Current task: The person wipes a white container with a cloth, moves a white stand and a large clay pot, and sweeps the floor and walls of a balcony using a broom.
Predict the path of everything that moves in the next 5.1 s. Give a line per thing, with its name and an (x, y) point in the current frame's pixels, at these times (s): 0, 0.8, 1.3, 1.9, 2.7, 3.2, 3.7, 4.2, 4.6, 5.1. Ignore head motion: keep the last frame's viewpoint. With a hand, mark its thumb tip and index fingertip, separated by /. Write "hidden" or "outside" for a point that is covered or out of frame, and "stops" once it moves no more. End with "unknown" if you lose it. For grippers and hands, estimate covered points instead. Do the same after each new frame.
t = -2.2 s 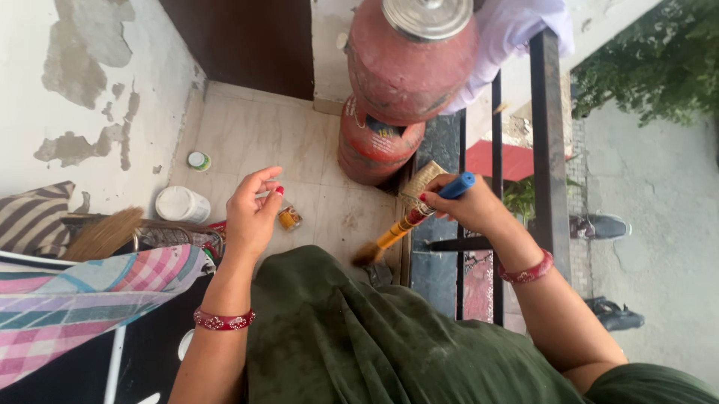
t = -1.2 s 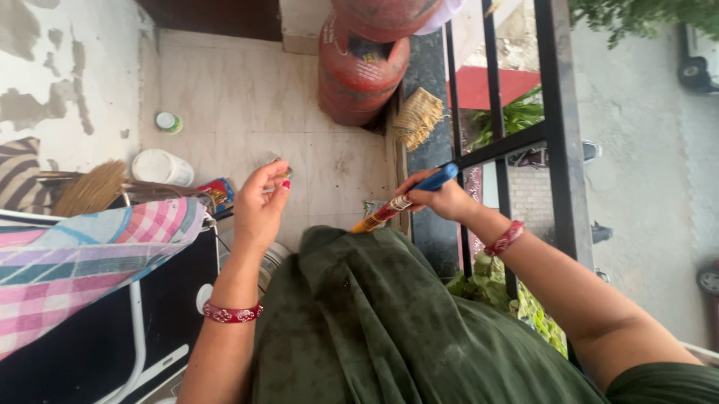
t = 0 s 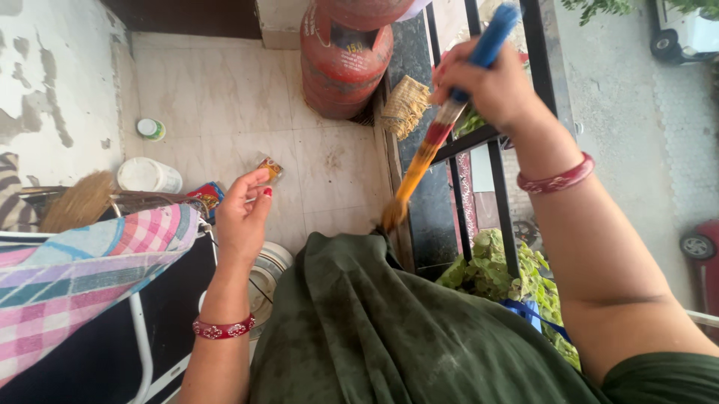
grass broom with orange and blue handle: (425, 155) (429, 199) (389, 151) (448, 7) (267, 28) (304, 59) (304, 26) (286, 3) (288, 18) (317, 47)
large red clay pot with steel lid: (362, 9) (362, 9) (362, 9) (362, 9) (362, 9) outside outside outside outside outside
left hand: (270, 193)/(268, 172) (259, 185)/(257, 164) (287, 139)/(285, 117) (419, 64)/(413, 26) outside (302, 28)/(305, 21) outside outside (301, 8)/(305, 18) outside/(310, 3)
right hand: (441, 78)/(440, 83) (467, 108)/(465, 121) (426, 93)/(429, 103) outside outside outside outside outside outside outside

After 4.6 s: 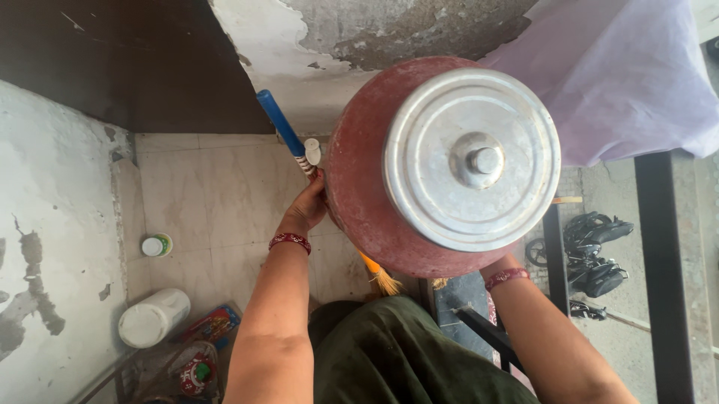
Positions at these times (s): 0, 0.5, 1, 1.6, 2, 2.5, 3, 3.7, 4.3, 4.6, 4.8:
grass broom with orange and blue handle: (312, 177) (347, 223) (357, 230) (361, 237) (356, 226) (325, 247) outside outside outside outside outside
large red clay pot with steel lid: (438, 168) (440, 159) (431, 148) (423, 149) (432, 147) (426, 154) (387, 185) stops
left hand: (328, 169)/(332, 170) (325, 164)/(340, 161) (321, 162)/(342, 161) (318, 165)/(339, 160) (322, 163)/(343, 160) (306, 212)/(313, 212) outside outside outside outside outside
right hand: (511, 182)/(475, 166) (545, 193)/(516, 166) (525, 174)/(538, 147) (508, 180)/(534, 157) (513, 177)/(536, 153) (519, 168)/(540, 145) outside outside outside outside outside

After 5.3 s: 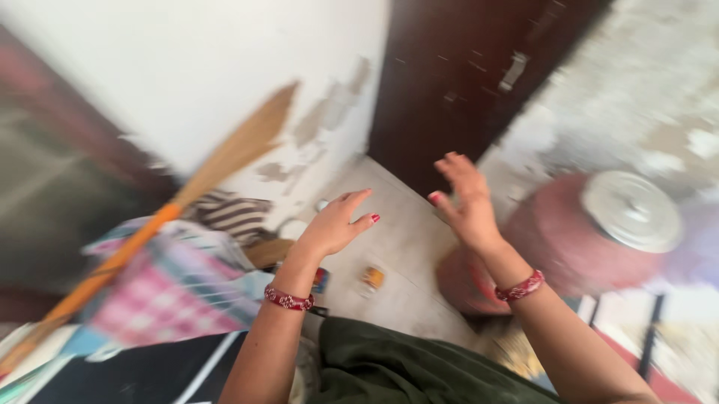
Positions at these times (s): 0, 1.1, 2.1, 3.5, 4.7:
large red clay pot with steel lid: (586, 233) (574, 230) (580, 232) (537, 242) (551, 219)
left hand: (372, 218)/(367, 190) (490, 206)/(495, 222) (508, 202)/(518, 216) (456, 240)/(467, 242) (504, 215)/(476, 208)
right hand: (437, 197)/(442, 164) (655, 261)/(658, 264) (652, 253)/(661, 251) (608, 243)/(617, 234) (606, 230)/(606, 224)

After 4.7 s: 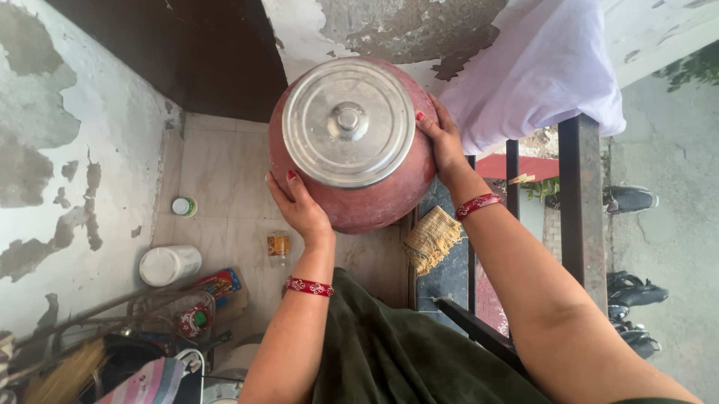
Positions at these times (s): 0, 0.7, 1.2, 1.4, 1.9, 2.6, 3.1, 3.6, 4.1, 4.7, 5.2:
large red clay pot with steel lid: (353, 144) (322, 142) (312, 151) (310, 156) (317, 152) (309, 163) (277, 199) (257, 232) (239, 226) (214, 206) (176, 202)
red gas cylinder: hidden hidden hidden (312, 231) (297, 228) (286, 227) hidden hidden hidden hidden hidden
left hand: (293, 175)/(271, 172) (256, 139)/(248, 127) (240, 132)/(246, 120) (234, 161)/(249, 165) (268, 147)/(288, 146) (268, 148)/(290, 145) (235, 211)/(254, 198) (228, 264)/(245, 244) (218, 272)/(231, 248) (200, 248)/(216, 227) (154, 196)/(175, 184)
right hand: (420, 117)/(427, 98) (400, 151)/(421, 138) (388, 171)/(414, 162) (393, 161)/(414, 139) (384, 157)/(412, 135) (374, 167)/(400, 141) (330, 178)/(345, 139) (282, 187)/(278, 144) (259, 172)/(251, 131) (249, 152)/(243, 115) (247, 180)/(260, 147)

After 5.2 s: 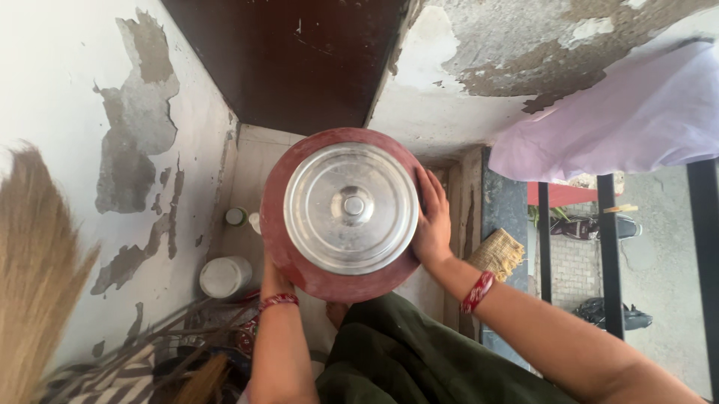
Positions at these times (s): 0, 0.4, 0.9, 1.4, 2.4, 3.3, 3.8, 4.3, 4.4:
grass broom with orange and blue handle: (34, 281) (34, 281) (34, 281) (34, 281) (34, 281) outside (28, 205) (538, 120) (547, 133)
large red clay pot with steel lid: (345, 215) (326, 217) (327, 217) (344, 274) stops
left hand: (274, 207)/(289, 196) (264, 192)/(279, 186) (243, 228)/(248, 221) (293, 353)/(288, 337) outside unknown
right hand: (409, 198)/(420, 168) (393, 221)/(412, 197) (389, 212)/(407, 187) (455, 250)/(471, 203) outside outside unknown

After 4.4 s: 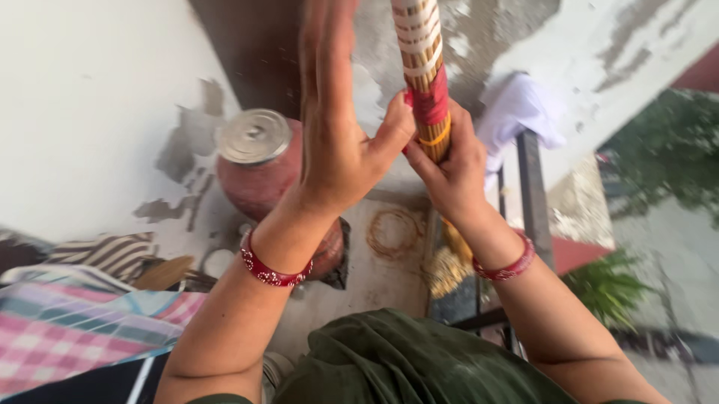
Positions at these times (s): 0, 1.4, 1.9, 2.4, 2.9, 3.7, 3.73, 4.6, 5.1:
grass broom with orange and blue handle: (434, 135) (379, 103) (372, 117) (378, 124) (397, 158) (401, 244) (396, 236) (400, 274) (408, 187)
left hand: (401, 85)/(374, 5) (349, 6)/outside unknown
right hand: (405, 142)/(431, 100) (401, 122)/(402, 117) (402, 128)/(403, 123) (399, 142)/(400, 136) (403, 177)/(405, 171) (415, 200)/(416, 208) (412, 195)/(413, 203) (409, 225)/(417, 230) (400, 194)/(405, 199)

